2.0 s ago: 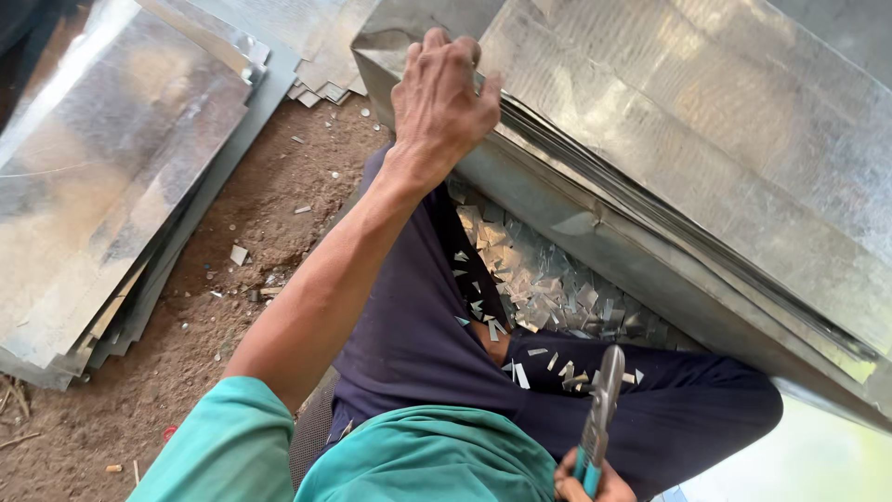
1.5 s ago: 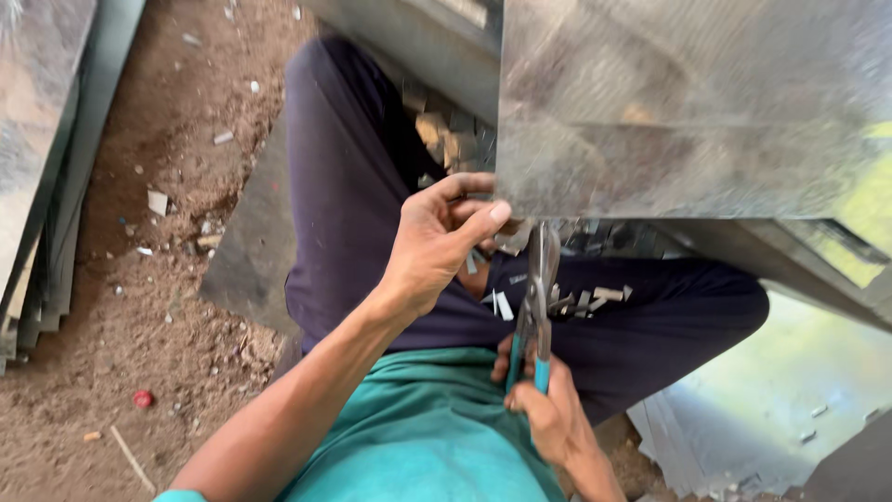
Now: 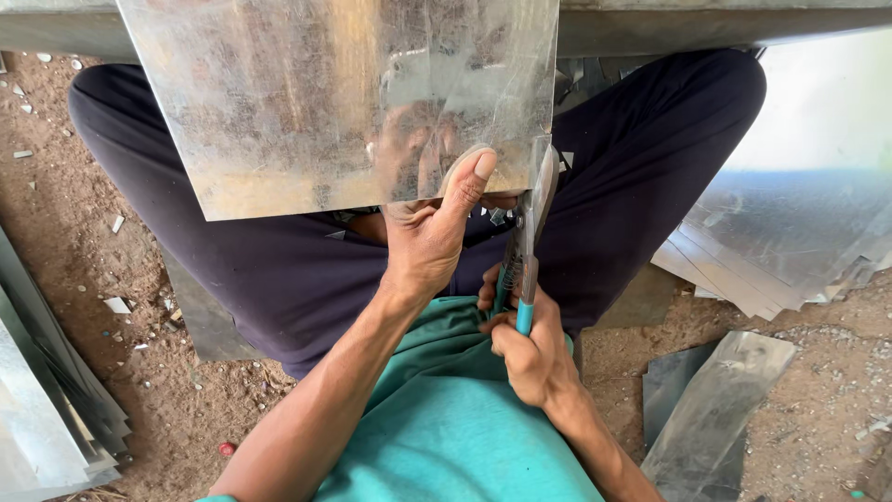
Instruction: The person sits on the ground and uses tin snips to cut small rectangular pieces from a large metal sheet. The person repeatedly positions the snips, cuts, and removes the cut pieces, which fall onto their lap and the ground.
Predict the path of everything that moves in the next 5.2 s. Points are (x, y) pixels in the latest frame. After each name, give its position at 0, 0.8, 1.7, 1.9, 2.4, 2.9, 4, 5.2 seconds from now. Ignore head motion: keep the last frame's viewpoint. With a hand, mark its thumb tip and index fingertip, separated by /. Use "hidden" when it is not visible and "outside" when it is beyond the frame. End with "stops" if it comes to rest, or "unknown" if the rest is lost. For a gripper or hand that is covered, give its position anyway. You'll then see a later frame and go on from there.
tin snips with teal handles: (527, 244) (576, 271) (504, 267) (493, 259) (471, 210) (596, 276) (533, 253) (477, 190)
galvanized metal sheet: (348, 98) (341, 69) (364, 76) (367, 7) (335, 3) (393, 53) (538, 28) outside
left hand: (479, 174)/(462, 139) (416, 148)/(436, 144) (388, 147)/(397, 141) (296, 196)/(265, 148) (311, 229)/(272, 156) (448, 213)/(440, 195) (380, 82)/(390, 88) (324, 173)/(313, 153)
right hand: (500, 334)/(488, 294) (536, 354)/(516, 309) (513, 359)/(490, 324) (525, 344)/(492, 298) (523, 280)/(507, 262) (601, 348)/(581, 321) (555, 308)/(554, 305) (528, 257)/(497, 225)

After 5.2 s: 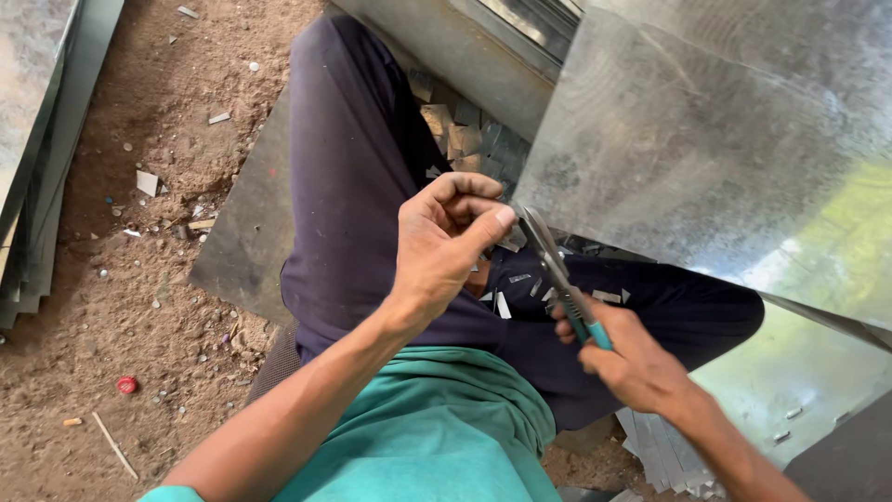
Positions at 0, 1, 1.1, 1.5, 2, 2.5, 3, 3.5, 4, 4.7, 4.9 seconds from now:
tin snips with teal handles: (563, 283) (584, 365) (581, 359) (574, 315) (573, 328) (581, 364) (575, 370) (551, 323) (557, 313) (580, 369) (578, 367)
galvanized metal sheet: (718, 160) (676, 155) (704, 172) (687, 183) (683, 202) (571, 165) (587, 169) (654, 168) (645, 163) (573, 143) (589, 150)
left hand: (503, 212)/(495, 191) (629, 243)/(625, 237) (586, 238)/(584, 231) (543, 232)/(547, 224) (592, 141)/(568, 183) (633, 292)/(632, 286) (652, 273)/(645, 269) (534, 261)/(535, 195) (531, 254)/(542, 200) (611, 293)/(598, 295) (634, 313)/(628, 311)
right hand: (584, 354)/(558, 316) (571, 427)/(557, 406) (570, 422)/(552, 392) (577, 382)/(564, 359) (589, 390)/(584, 388) (539, 424)/(533, 397) (540, 433)/(527, 403) (559, 402)/(534, 332) (558, 377)/(548, 370) (534, 424)/(530, 372) (526, 406)/(528, 361)

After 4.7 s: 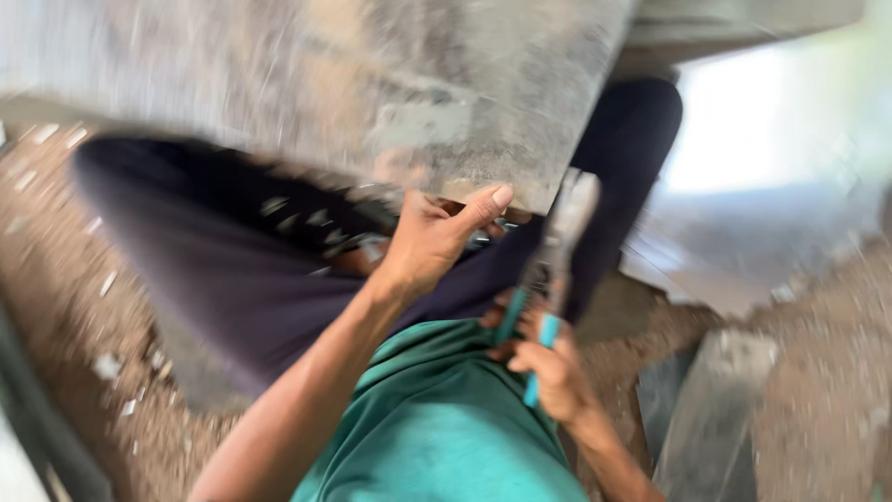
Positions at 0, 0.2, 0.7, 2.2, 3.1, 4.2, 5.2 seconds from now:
tin snips with teal handles: (549, 275) (545, 275) (536, 278) (543, 216) (437, 239) (567, 268) (458, 223)
galvanized metal sheet: (348, 81) (349, 80) (340, 63) outside stops
galvanized metal sheet with orange stamp: hidden hidden hidden outside outside (322, 49) (354, 70)
left hand: (499, 197)/(502, 201) (537, 199)/(543, 196) (487, 186)/(478, 171) outside (258, 231)/(261, 200) (327, 136)/(360, 176) (283, 173)/(301, 173)
right hand: (526, 357)/(505, 307) (506, 347)/(493, 300) (549, 322)/(555, 313) (562, 270)/(558, 265) (487, 300)/(452, 267) (585, 337)/(574, 336) (495, 276)/(492, 270)

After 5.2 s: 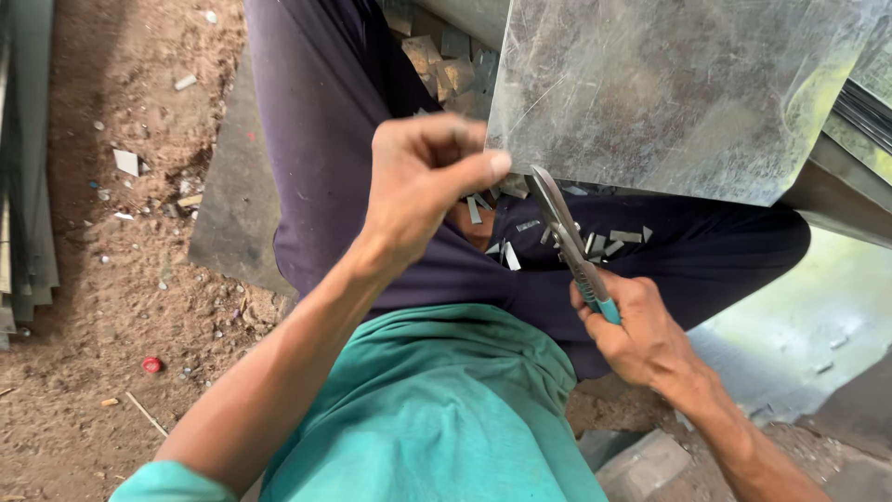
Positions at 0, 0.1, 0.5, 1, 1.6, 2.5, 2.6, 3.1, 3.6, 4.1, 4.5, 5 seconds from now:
tin snips with teal handles: (573, 248) (578, 246) (600, 293) (608, 276) (599, 309) (578, 287) (586, 313) (589, 290) (612, 282) (582, 331) (580, 322) (593, 313)
galvanized metal sheet with orange stamp: (669, 95) (684, 99) (595, 65) (552, 81) (666, 95) (667, 100) (669, 105) (611, 92) (606, 91) (617, 55) (592, 34) (782, 30)
left hand: (507, 136)/(509, 141) (530, 66)/(516, 106) (590, 127)/(569, 153) (640, 188)/(645, 175) (544, 205)/(532, 148) (527, 197)/(516, 163) (531, 206)/(513, 200) (669, 226)/(666, 215) (666, 231)/(663, 220) (642, 258)/(628, 223) (625, 245)/(609, 222) (681, 161)/(661, 145)
right hand: (589, 312)/(583, 304) (595, 316)/(589, 309) (565, 365)/(553, 325) (570, 342)/(561, 318) (600, 391)/(573, 326) (588, 351)/(582, 342) (584, 372)/(579, 364) (537, 343)/(537, 293) (561, 325)/(554, 318) (554, 378)/(554, 367) (555, 367)/(550, 361) (564, 361)/(562, 353)

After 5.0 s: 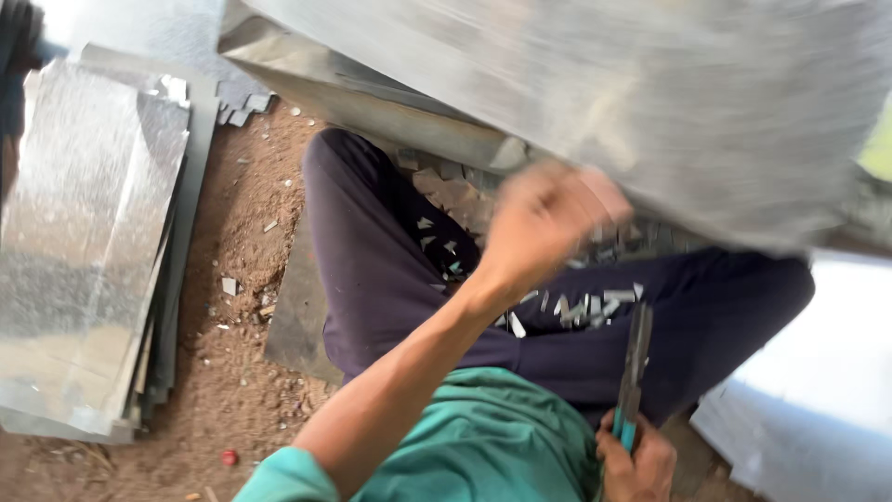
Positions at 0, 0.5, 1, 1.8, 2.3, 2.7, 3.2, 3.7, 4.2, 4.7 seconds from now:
tin snips with teal handles: (631, 379) (540, 314) (497, 274) (544, 316) (561, 309) (568, 336) (571, 327) (580, 316) (571, 328) (493, 278)
galvanized metal sheet with orange stamp: (627, 98) (440, 75) (437, 94) (467, 147) (497, 139) (438, 123) (524, 158) (533, 170) (480, 155) (336, 130)
left hand: (600, 201)/(588, 194) (380, 140)/(385, 128) (425, 191)/(430, 188) (539, 231)/(542, 222) (546, 222)/(546, 218) (543, 224)/(535, 229) (561, 244)/(564, 234) (579, 246)/(580, 236) (518, 204)/(514, 208) (404, 230)/(399, 176)
right hand: (606, 434)/(606, 427) (535, 389)/(515, 356) (490, 339)/(485, 329) (508, 388)/(505, 336) (533, 355)/(534, 345) (549, 392)/(546, 389) (536, 386)/(527, 355) (538, 380)/(529, 362) (550, 403)/(536, 371) (506, 345)/(492, 310)

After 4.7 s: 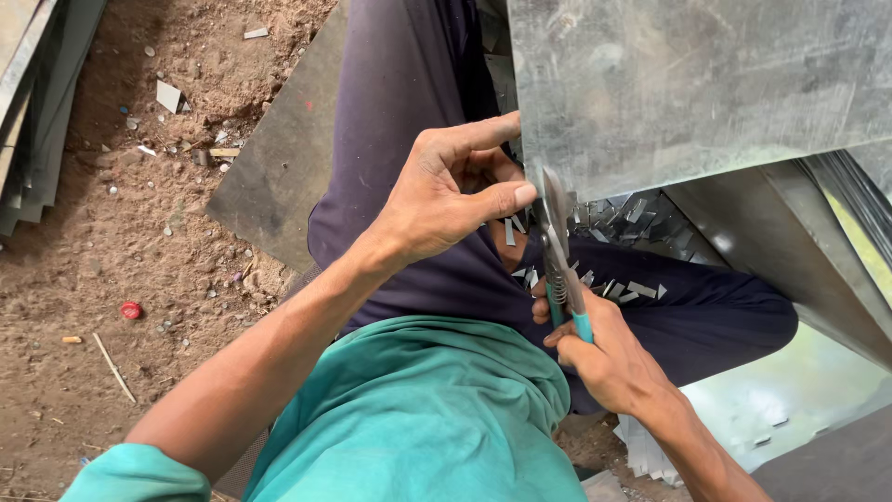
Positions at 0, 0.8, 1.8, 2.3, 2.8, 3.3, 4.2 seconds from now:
tin snips with teal handles: (560, 265) (596, 358) (553, 315) (558, 284) (561, 286) (566, 289) (585, 278)
galvanized metal sheet with orange stamp: (697, 81) (670, 138) (867, 178) (620, 63) outside outside outside
galvanized metal sheet: hidden hidden hidden outside outside outside (825, 116)
left hand: (526, 191)/(538, 109) (597, 235)/(606, 218) (663, 164)/(638, 160) (413, 76)/(402, 151) outside outside (611, 176)/(619, 163)
right hand: (563, 348)/(536, 293) (575, 411)/(564, 388) (552, 374)/(552, 359) (534, 340)/(532, 331) unknown

